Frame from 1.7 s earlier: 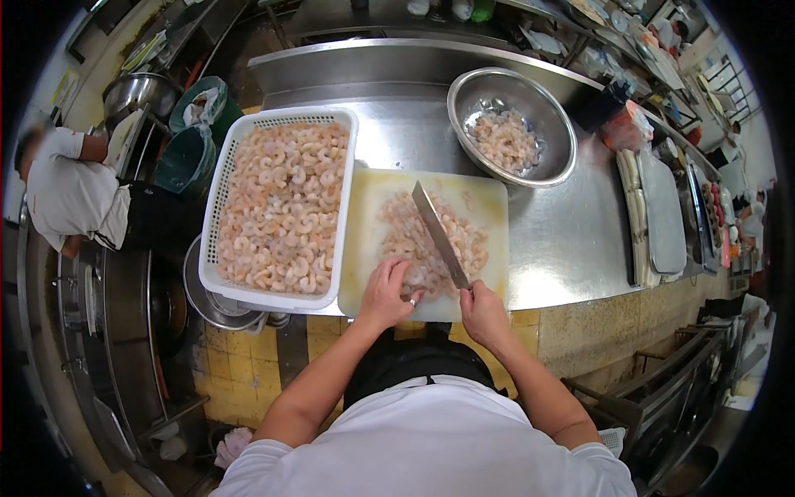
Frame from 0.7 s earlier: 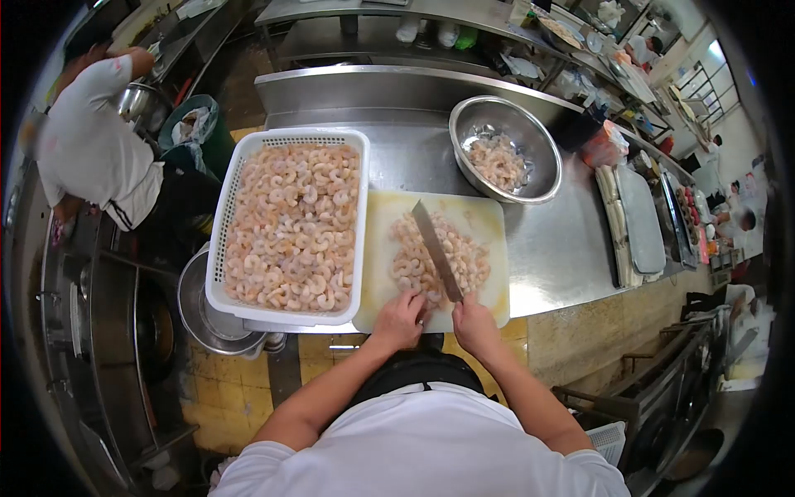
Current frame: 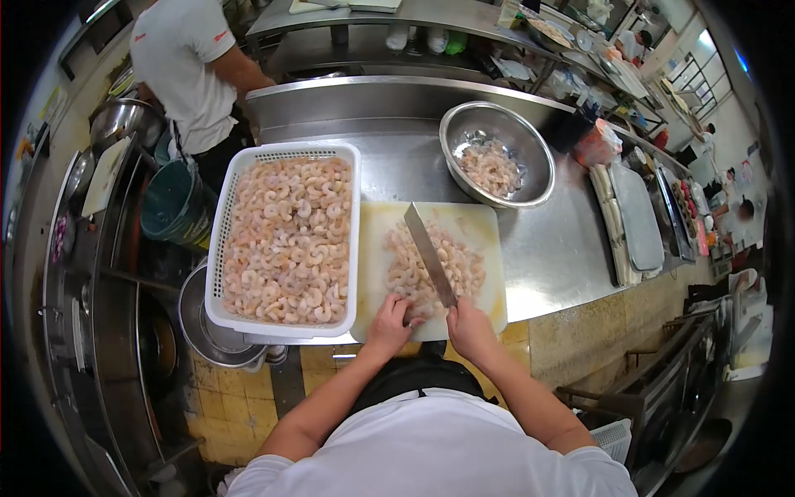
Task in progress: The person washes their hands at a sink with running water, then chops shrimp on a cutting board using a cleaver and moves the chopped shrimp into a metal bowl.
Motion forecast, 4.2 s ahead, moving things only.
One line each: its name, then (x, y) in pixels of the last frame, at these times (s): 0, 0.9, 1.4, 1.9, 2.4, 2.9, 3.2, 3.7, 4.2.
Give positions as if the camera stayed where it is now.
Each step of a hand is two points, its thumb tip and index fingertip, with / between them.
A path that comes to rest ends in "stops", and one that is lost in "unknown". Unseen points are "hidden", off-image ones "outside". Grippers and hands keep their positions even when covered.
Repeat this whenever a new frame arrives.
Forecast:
steel cleaver: (431, 258) (436, 248) (426, 273) (424, 271) (425, 284) (434, 267) (438, 266) (441, 277) (462, 259)
left hand: (420, 319)/(410, 302) (426, 324)/(414, 298) (412, 316)/(405, 303) (412, 316)/(404, 311) (410, 314)/(398, 314) (410, 313)/(396, 310) (409, 313)/(396, 310) (384, 275)/(372, 270) (399, 270)/(396, 263)
right hand: (451, 308)/(457, 308) (460, 296)/(466, 298) (461, 313)/(467, 311) (467, 310)/(474, 307) (469, 314)/(475, 311) (479, 306)/(486, 304) (483, 305)/(489, 303) (477, 312)/(483, 311) (494, 305)/(500, 307)

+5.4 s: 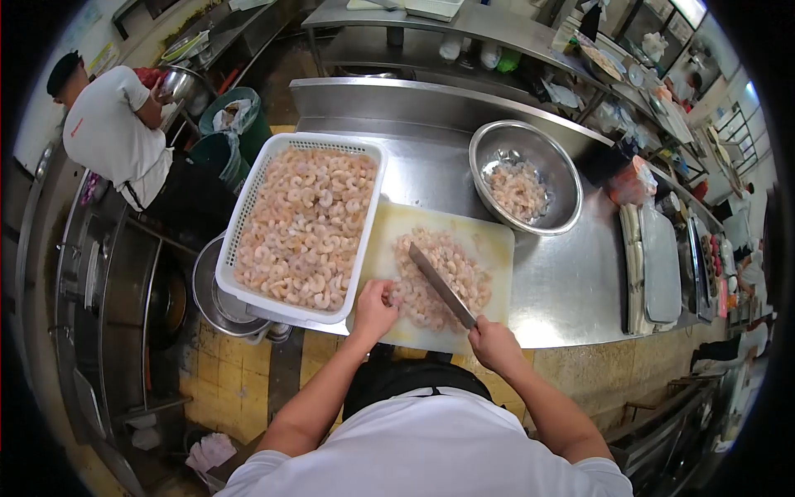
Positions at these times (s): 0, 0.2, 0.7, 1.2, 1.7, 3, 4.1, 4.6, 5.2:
steel cleaver: (443, 287) (450, 274) (456, 276) (434, 273) (435, 289) (428, 264) (410, 267) (425, 264) (432, 259)
left hand: (398, 298)/(390, 284) (397, 300)/(391, 286) (396, 303)/(388, 287) (396, 302)/(386, 284) (387, 308)/(378, 290) (395, 320)/(392, 296) (394, 315)/(391, 297) (393, 327)/(394, 310) (400, 318)/(399, 309)
right hand: (473, 329)/(481, 330) (476, 325)/(483, 327) (484, 324)/(492, 327) (468, 323)/(476, 323) (474, 327)/(483, 327) (439, 318)/(445, 319) (418, 318)/(423, 321) (434, 318)/(441, 319) (439, 318)/(445, 322)

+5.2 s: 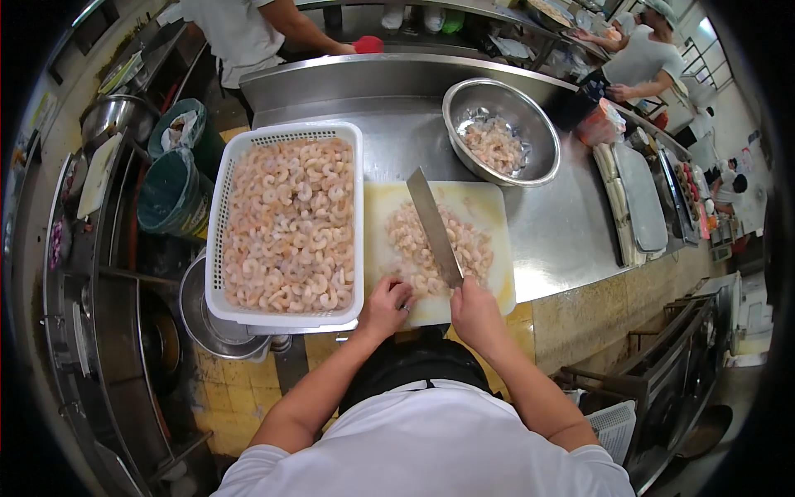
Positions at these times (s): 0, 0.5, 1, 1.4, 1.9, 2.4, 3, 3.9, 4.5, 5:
steel cleaver: (436, 231) (427, 242) (437, 235) (443, 236) (429, 241) (444, 238) (439, 250) (421, 233) (422, 252) (429, 239)
right hand: (457, 290)/(463, 292) (443, 291)/(450, 292) (458, 286)/(465, 288) (457, 287)/(465, 287) (445, 289)/(452, 297) (461, 290)/(467, 298) (455, 299)/(464, 309) (440, 284)/(448, 293) (440, 308)/(450, 316) (445, 288)/(454, 294)

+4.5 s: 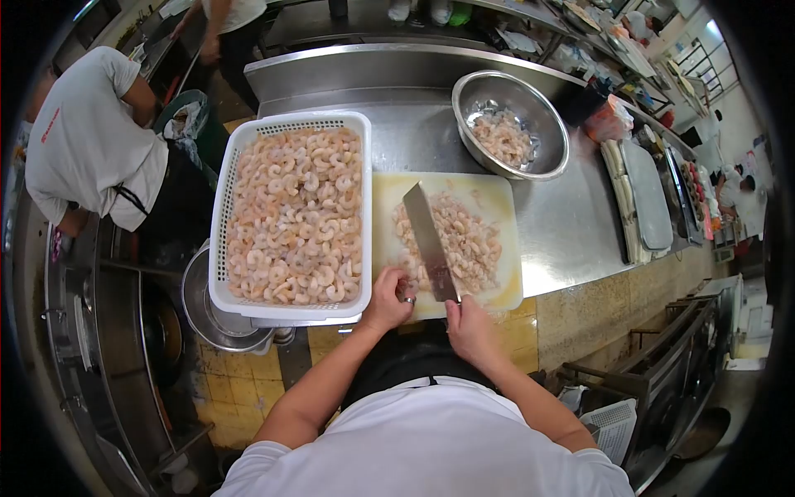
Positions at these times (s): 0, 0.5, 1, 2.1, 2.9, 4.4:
steel cleaver: (431, 245) (438, 232) (439, 225) (432, 230) (428, 236) (441, 221)
left hand: (407, 290)/(407, 278) (407, 288)/(406, 274) (422, 296)/(406, 263) (403, 288)/(403, 266) (401, 286)/(402, 270) (413, 279)/(410, 261)
right hand: (449, 302)/(458, 310) (453, 282)/(462, 287) (456, 278)/(466, 284) (444, 291)/(455, 299) (443, 292)/(453, 299) (455, 287)/(466, 292)

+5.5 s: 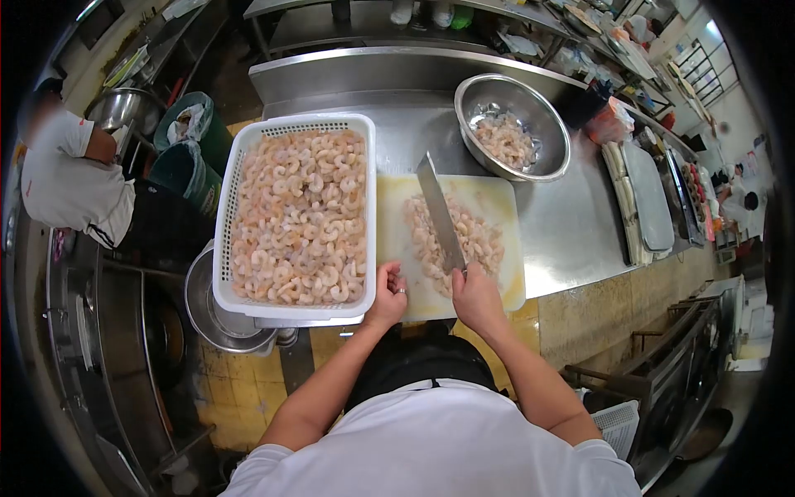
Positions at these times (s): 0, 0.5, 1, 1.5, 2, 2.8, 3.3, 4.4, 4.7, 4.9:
steel cleaver: (441, 216) (424, 225) (424, 225) (439, 206) (445, 228) (472, 213) (462, 210) (462, 219) (464, 212) (455, 226)
right hand: (456, 272)/(466, 277) (440, 278)/(450, 282) (441, 278)/(452, 281) (450, 269)/(460, 274) (458, 279)/(468, 283) (480, 261)/(489, 267) (475, 267)/(482, 273) (473, 275)/(483, 280) stops

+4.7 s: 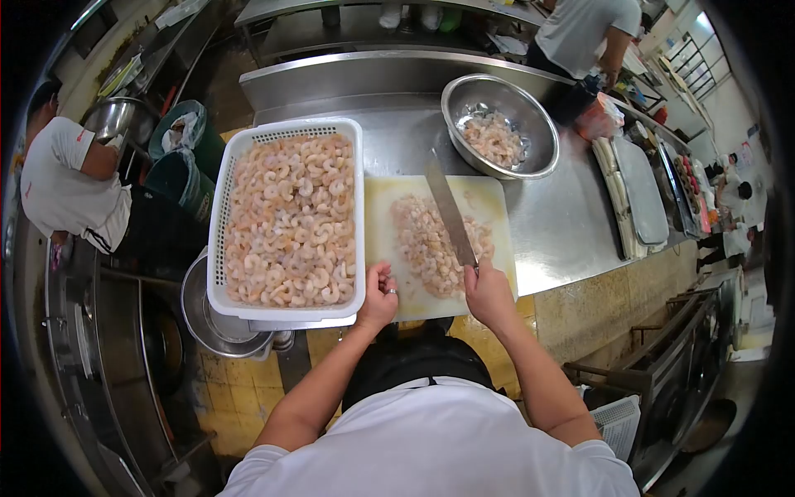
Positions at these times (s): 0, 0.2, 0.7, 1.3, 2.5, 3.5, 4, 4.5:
steel cleaver: (451, 211) (444, 225) (450, 227) (476, 234) (504, 236) (446, 269) (475, 217) (532, 101)
pile of chopped shrimp: (441, 244) (441, 244) (441, 244) (443, 244) (438, 262) (443, 255) (473, 190) (522, 119)
left hand: (392, 280)/(388, 265) (392, 280)/(388, 264) (393, 280)/(389, 265) (424, 299)/(410, 275) (400, 257)/(377, 235) (449, 257)/(423, 216) (485, 195)/(454, 155) (516, 81)/(496, 76)
right hand: (465, 269)/(476, 274) (463, 272)/(472, 275) (469, 285)/(478, 290) (509, 275)/(515, 278) (532, 278)/(535, 289) (459, 300)/(457, 316) (496, 256)/(495, 280) (552, 148)/(554, 152)

